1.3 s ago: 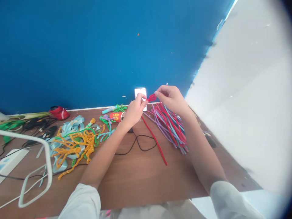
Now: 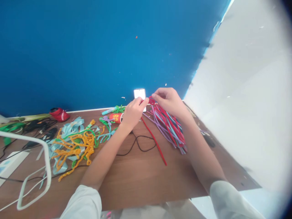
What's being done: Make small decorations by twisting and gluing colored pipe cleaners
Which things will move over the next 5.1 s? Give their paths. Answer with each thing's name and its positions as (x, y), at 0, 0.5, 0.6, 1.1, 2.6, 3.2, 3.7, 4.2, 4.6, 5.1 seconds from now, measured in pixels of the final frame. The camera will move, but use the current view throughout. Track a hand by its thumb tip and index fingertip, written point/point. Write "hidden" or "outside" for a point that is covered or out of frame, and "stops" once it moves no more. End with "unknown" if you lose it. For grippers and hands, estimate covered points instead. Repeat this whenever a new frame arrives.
red pipe cleaner flower: (151, 100) (151, 103) (151, 104) (150, 105) (146, 100) (148, 102) (148, 99) (146, 97) stops
left hand: (143, 104)/(147, 99) (144, 105)/(146, 104) (144, 105)/(147, 105) (145, 106)/(146, 107) (143, 102)/(141, 102) (147, 106)/(145, 104) (147, 104)/(146, 106) (146, 99)/(144, 107) (145, 95)/(142, 105) (146, 96)/(143, 106)
right hand: (153, 95)/(154, 101) (153, 97)/(153, 102) (153, 97)/(153, 102) (152, 99)/(151, 104) (151, 103)/(154, 108) (153, 100)/(153, 105) (152, 101)/(154, 106) (151, 101)/(153, 107) (149, 101)/(154, 108) (148, 102)/(154, 108)

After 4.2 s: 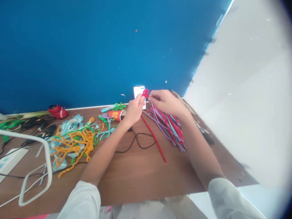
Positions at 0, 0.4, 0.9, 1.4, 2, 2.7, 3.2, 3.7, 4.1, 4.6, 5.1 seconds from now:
red pipe cleaner flower: (146, 94) (144, 91) (146, 91) (155, 108) (148, 103) (148, 94) (148, 94) (147, 94) (150, 95) (154, 99) (155, 106)
left hand: (145, 96)/(143, 104) (144, 92)/(141, 102) (146, 93)/(143, 103) (153, 109)/(143, 116) (148, 104)/(142, 111) (149, 95)/(145, 105) (148, 96)/(145, 105) (148, 95)/(144, 105) (150, 97)/(145, 107) (153, 101)/(146, 111) (154, 109)/(144, 114)
right hand: (150, 99)/(152, 104) (148, 99)/(154, 105) (148, 99)/(153, 106) (152, 106)/(153, 108) (154, 102)/(151, 105) (151, 102)/(154, 107) (152, 104)/(154, 108) (151, 105)/(155, 110) (150, 105)/(153, 109) (152, 105)/(154, 107) (154, 101)/(157, 105)

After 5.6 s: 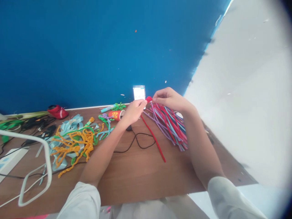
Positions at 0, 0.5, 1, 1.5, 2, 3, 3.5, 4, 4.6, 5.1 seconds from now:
red pipe cleaner flower: (149, 100) (148, 94) (153, 98) (157, 111) (149, 105) (148, 97) (145, 99) (143, 97) (148, 97) (147, 98)
left hand: (147, 101)/(142, 109) (145, 95)/(142, 105) (151, 100)/(148, 110) (155, 114)/(146, 119) (148, 107)/(142, 114) (148, 98)/(147, 104) (148, 102)/(146, 98) (144, 98)/(144, 100) (148, 95)/(148, 103) (151, 99)/(150, 104)
right hand: (153, 100)/(155, 105) (149, 102)/(152, 107) (151, 109)/(153, 113) (158, 102)/(161, 106) (156, 104)/(157, 109) (153, 99)/(151, 100) (149, 101)/(149, 103) (147, 100)/(149, 105) (150, 100)/(150, 100) (149, 100)/(146, 99)

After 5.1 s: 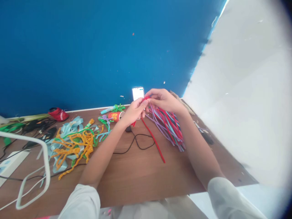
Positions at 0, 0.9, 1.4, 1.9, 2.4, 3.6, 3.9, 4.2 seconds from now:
left hand: (149, 100)/(149, 105) (144, 96)/(144, 100) (143, 96)/(143, 101) (143, 96)/(143, 103) (145, 98)/(146, 106) (143, 101)/(142, 101) (144, 98)/(144, 101) (146, 97)/(145, 106)
right hand: (147, 101)/(144, 100) (147, 99)/(141, 90) (146, 104)/(138, 96) (148, 101)/(141, 100) (148, 104)/(143, 104) (149, 102)/(149, 105) (145, 99)/(149, 103) (146, 101)/(146, 96)

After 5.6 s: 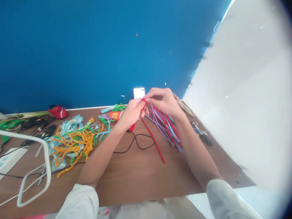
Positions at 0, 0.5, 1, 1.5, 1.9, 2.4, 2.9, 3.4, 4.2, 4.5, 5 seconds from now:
red pipe cleaner flower: (143, 100) (143, 100) (137, 98) (131, 93) (128, 93) (129, 92) (131, 93) (138, 93) (140, 99) (138, 97) (131, 87)
black hot glue gun: (129, 130) (129, 130) (129, 130) (131, 124) (134, 119) (153, 86) (162, 76) (164, 75) (152, 87) (155, 84) (159, 86)
left hand: (148, 100)/(149, 105) (145, 96)/(145, 104) (138, 93)/(138, 101) (134, 92)/(132, 100) (134, 90)/(131, 100) (130, 91)/(133, 100) (131, 91)/(135, 102) (138, 94)/(142, 97) (140, 102)/(143, 100) (140, 99)/(142, 98) (132, 88)/(132, 89)
right hand: (146, 100)/(145, 101) (146, 99)/(142, 101) (142, 102)/(139, 98) unknown

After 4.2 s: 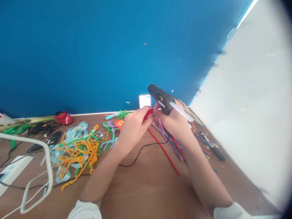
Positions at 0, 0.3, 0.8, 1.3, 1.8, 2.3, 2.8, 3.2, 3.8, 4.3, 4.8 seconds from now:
red pipe cleaner flower: (149, 112) (147, 110) (140, 100) (140, 101) (141, 101) (142, 102) (141, 101) (141, 101) (142, 101) (140, 99) (135, 98)
black hot glue gun: (162, 99) (165, 96) (170, 101) (167, 101) (167, 101) (166, 103) (167, 103) (166, 101) (166, 101) stops
left hand: (149, 116)/(152, 112) (149, 113)/(151, 110) (141, 102)/(141, 102) (141, 102)/(139, 101) (141, 103)/(141, 102) (141, 104)/(142, 102) (141, 104)/(142, 103) (141, 104)/(141, 103) (142, 103)/(142, 103) (141, 101)/(140, 102) (138, 99)/(136, 101)
right hand: (158, 109)/(157, 107) (156, 106)/(157, 105) (159, 108)/(162, 112) (157, 108)/(156, 107) (156, 109)/(156, 104) stops

